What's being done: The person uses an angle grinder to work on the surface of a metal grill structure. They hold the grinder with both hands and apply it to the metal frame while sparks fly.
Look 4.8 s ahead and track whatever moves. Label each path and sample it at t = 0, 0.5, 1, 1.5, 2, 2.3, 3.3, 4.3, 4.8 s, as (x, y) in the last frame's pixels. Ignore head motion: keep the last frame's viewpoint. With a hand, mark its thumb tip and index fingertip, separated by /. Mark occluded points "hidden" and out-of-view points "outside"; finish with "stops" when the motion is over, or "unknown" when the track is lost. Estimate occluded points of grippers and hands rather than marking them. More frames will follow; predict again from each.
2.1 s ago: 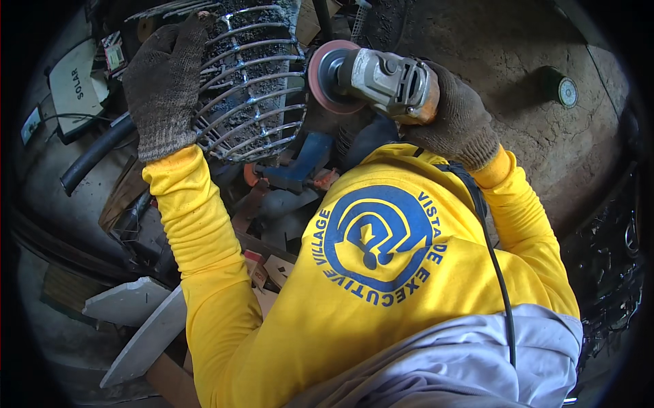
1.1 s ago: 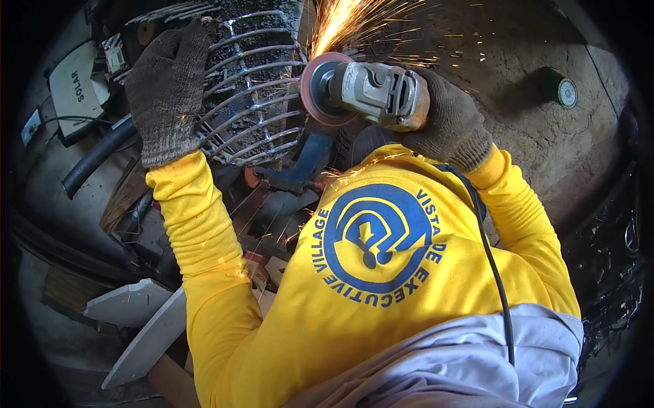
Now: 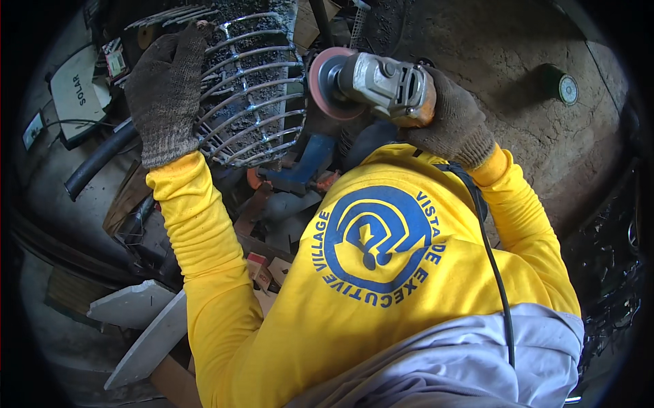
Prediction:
angle grinder with red disc: (377, 85) (369, 92) (368, 90) (365, 86) (367, 80) (368, 93) (368, 88) (371, 102) (362, 103)
right hand: (402, 130)/(414, 69) (396, 136)/(401, 76) (392, 134)/(401, 74) (392, 130)/(399, 69) (393, 125)/(399, 66) (393, 131)/(399, 71) (397, 130)/(399, 67) (399, 146)/(404, 84) (392, 142)/(396, 81)

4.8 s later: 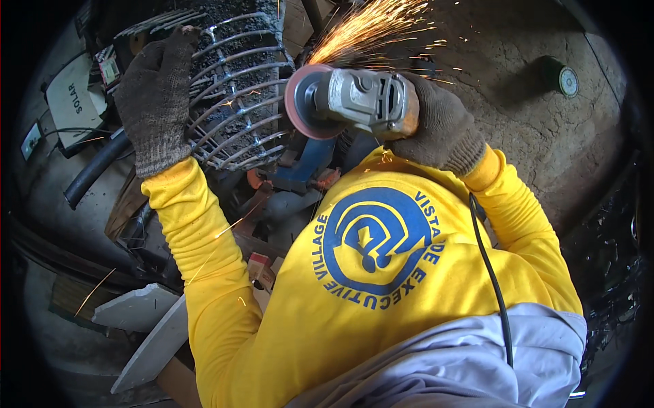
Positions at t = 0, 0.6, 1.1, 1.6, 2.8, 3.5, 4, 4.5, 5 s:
angle grinder with red disc: (357, 101) (359, 86) (367, 101) (357, 87) (353, 104) (355, 103) (358, 102) (359, 100) (365, 103)
right hand: (389, 140)/(392, 78) (391, 136)/(393, 75) (397, 145)/(401, 81) (389, 137)/(394, 71) (390, 142)/(391, 78) (390, 139)/(393, 77) (393, 142)/(398, 81) (392, 142)/(396, 81) (400, 148)/(400, 82)

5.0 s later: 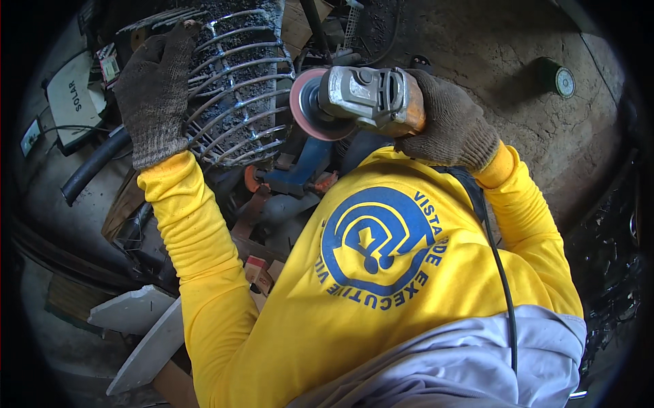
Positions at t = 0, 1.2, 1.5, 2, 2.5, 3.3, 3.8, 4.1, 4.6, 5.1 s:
angle grinder with red disc: (362, 99) (358, 72) (368, 71) (363, 69) (357, 65) (369, 66) (365, 55) (377, 51) stops
curved metal rod grill: (234, 89) (244, 88) (246, 87) (246, 86) (246, 85) (245, 87) (244, 87) (243, 88) (248, 88) (251, 85)
left hand: (191, 30)/(176, 35) (201, 25)/(185, 28) (197, 27)/(184, 32) (200, 26)/(187, 31) (204, 28)/(186, 29) (202, 23)/(187, 30) (203, 25)/(185, 33) (212, 32)/(191, 32) (209, 23)/(191, 30) (211, 24)/(190, 29)
right hand: (398, 144)/(397, 78) (433, 107)/(377, 54) (441, 107)/(384, 53) (439, 106)/(379, 49) (435, 95)/(375, 57) (444, 97)/(384, 47) (432, 84)/(375, 48) (422, 72)/(378, 52) (424, 75)/(373, 50) (422, 79)/(370, 48)

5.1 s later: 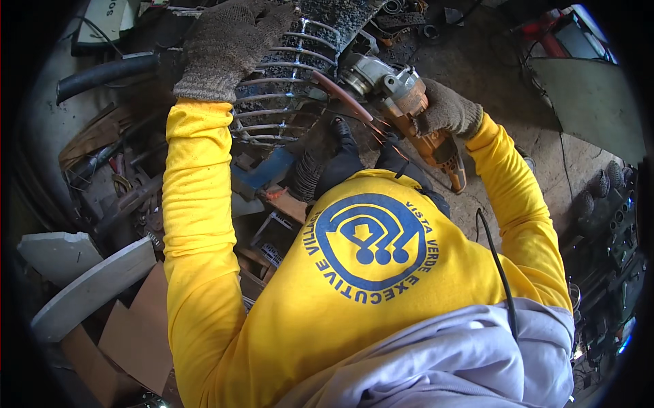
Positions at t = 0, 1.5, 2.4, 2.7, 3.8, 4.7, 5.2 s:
angle grinder with red disc: (392, 100) (389, 100) (399, 114) (388, 112) (342, 133) (339, 140) (342, 123)
curved metal rod grill: (289, 82) (288, 81) (281, 84) (266, 88) (219, 118) (198, 163) (206, 120)
left hand: (295, 15)/(268, 6) (289, 22)/(274, 5) (279, 17)/(261, 12) (244, 32)/(228, 25) (150, 102)/(147, 99) (131, 166)/(139, 154) (125, 134)/(135, 120)
right hand: (417, 134)/(387, 96) (418, 143)/(394, 98) (424, 158)/(402, 116) (406, 167)/(400, 116) (371, 179)/(370, 107) (366, 182)/(362, 114) (365, 178)/(371, 104)

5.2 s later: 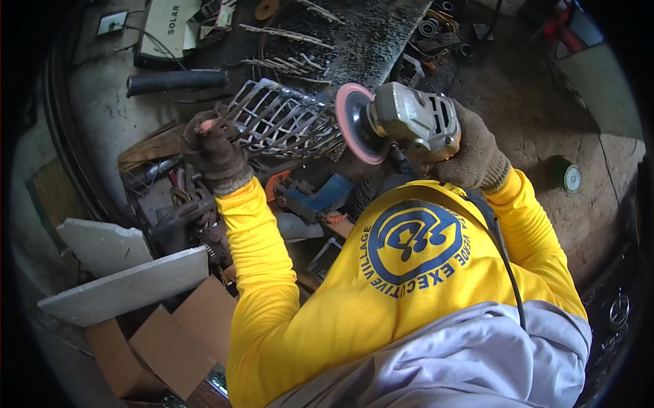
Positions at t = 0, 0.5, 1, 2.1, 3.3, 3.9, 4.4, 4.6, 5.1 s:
angle grinder with red disc: (403, 121) (383, 120) (398, 133) (402, 129) (409, 132) (396, 139) (391, 122) (397, 128) (380, 120)
curved metal rod grill: (281, 120) (271, 117) (277, 118) (279, 120) (284, 118) (273, 119) (270, 118) (276, 122) (265, 120)
right hand: (427, 171)/(425, 105) (419, 171)/(412, 97) (431, 172)/(430, 99) (436, 169)/(433, 94) (445, 179)/(439, 99) (443, 181)/(429, 99) (432, 171)/(426, 91) (433, 174)/(422, 96) (425, 174)/(407, 95)

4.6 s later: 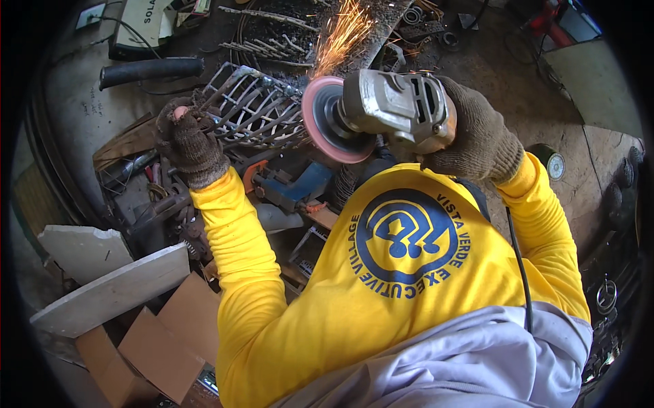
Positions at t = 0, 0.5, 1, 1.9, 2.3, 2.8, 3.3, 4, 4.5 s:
angle grinder with red disc: (385, 111) (367, 103) (382, 121) (373, 94) (373, 95) (367, 104) (363, 121) (390, 96) (406, 110)
curved metal rod grill: (253, 108) (243, 107) (251, 108) (252, 102) (253, 92) (250, 87) (252, 93) (266, 94) (289, 81)
left hand: (184, 108)/(187, 105) (178, 118)/(182, 110) (182, 107)/(185, 105) (178, 94)/(185, 92) (187, 87)/(191, 87) (195, 88)/(199, 93) (188, 94)/(200, 97) (191, 90)/(200, 94) (233, 52)/(230, 51)
right hand: (423, 159)/(412, 79) (415, 160)/(396, 77) (427, 153)/(417, 75) (421, 138)/(413, 59) (411, 149)/(414, 69) (407, 160)/(408, 82) (406, 163)/(411, 82) (420, 145)/(434, 74) (430, 166)/(446, 92)

